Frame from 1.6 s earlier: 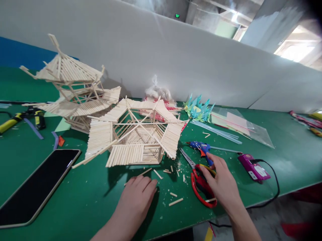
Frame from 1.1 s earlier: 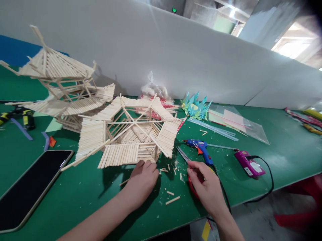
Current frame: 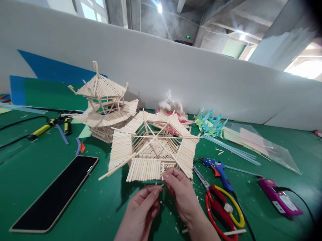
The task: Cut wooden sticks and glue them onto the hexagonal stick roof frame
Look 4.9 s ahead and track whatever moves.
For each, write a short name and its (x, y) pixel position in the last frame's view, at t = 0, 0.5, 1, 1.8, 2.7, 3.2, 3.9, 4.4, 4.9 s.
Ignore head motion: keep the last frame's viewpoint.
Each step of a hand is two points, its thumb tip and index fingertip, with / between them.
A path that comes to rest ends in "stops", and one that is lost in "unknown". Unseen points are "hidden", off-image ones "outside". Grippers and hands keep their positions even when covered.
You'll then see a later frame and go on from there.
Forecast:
short wooden stick: (162, 171) (162, 169) (165, 180) (174, 199) hidden hidden hidden hidden hidden
short wooden stick: (185, 231) (185, 231) (185, 231) (185, 231) (168, 188) (165, 174) (162, 171) stops
left hand: (162, 189)/(161, 189) (164, 189)/(163, 189) (163, 190)/(163, 194) (191, 223)/(196, 233) (170, 188)/(170, 197) (168, 183)/(168, 187) (165, 186)/(163, 187) (166, 183)/(164, 183) (166, 181)/(164, 182)
right hand: (163, 172)/(166, 180) (163, 170)/(167, 180) (166, 180)/(169, 190) (193, 187)/(192, 191) (168, 181)/(168, 187) (167, 173)/(168, 178) (162, 169)/(166, 178) stops

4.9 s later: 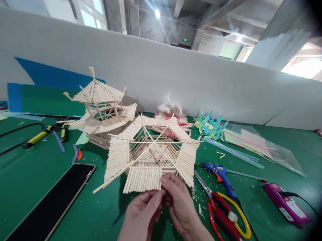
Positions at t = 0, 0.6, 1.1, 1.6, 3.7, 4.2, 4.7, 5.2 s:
red and yellow scissors: (218, 204) (218, 204) (218, 204) (222, 205) (218, 206) (221, 209) (235, 213) outside
short wooden stick: (160, 179) (161, 179) (167, 205) (179, 219) hidden (157, 226) (162, 231) (167, 229)
left hand: (166, 193)/(164, 193) (167, 195)/(164, 194) (165, 202)/(164, 194) (182, 217)/(181, 215) unknown
right hand: (161, 178)/(164, 185) (161, 179)/(164, 187) (167, 206)/(169, 215) (223, 210)/(219, 201) (213, 199)/(208, 194) (229, 217)/(223, 204) (237, 225)/(235, 208) outside/(209, 236)

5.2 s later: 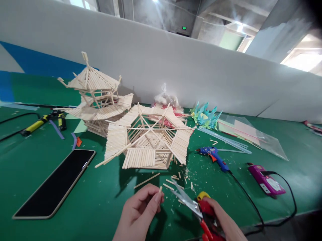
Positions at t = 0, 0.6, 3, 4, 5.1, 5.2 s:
red and yellow scissors: (202, 213) hidden (186, 228) (185, 218) stops
short wooden stick: (159, 193) (162, 201) (162, 215) (162, 204) stops
left hand: (161, 194)/(163, 203) (159, 208)/(167, 202) (164, 218)/(165, 231) (166, 204)/(165, 220) stops

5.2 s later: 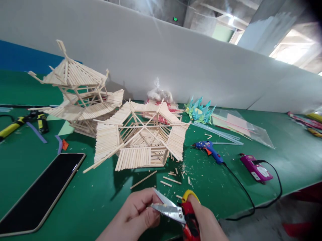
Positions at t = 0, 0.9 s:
left hand: (162, 205)/(161, 221) (174, 212)/(173, 218)

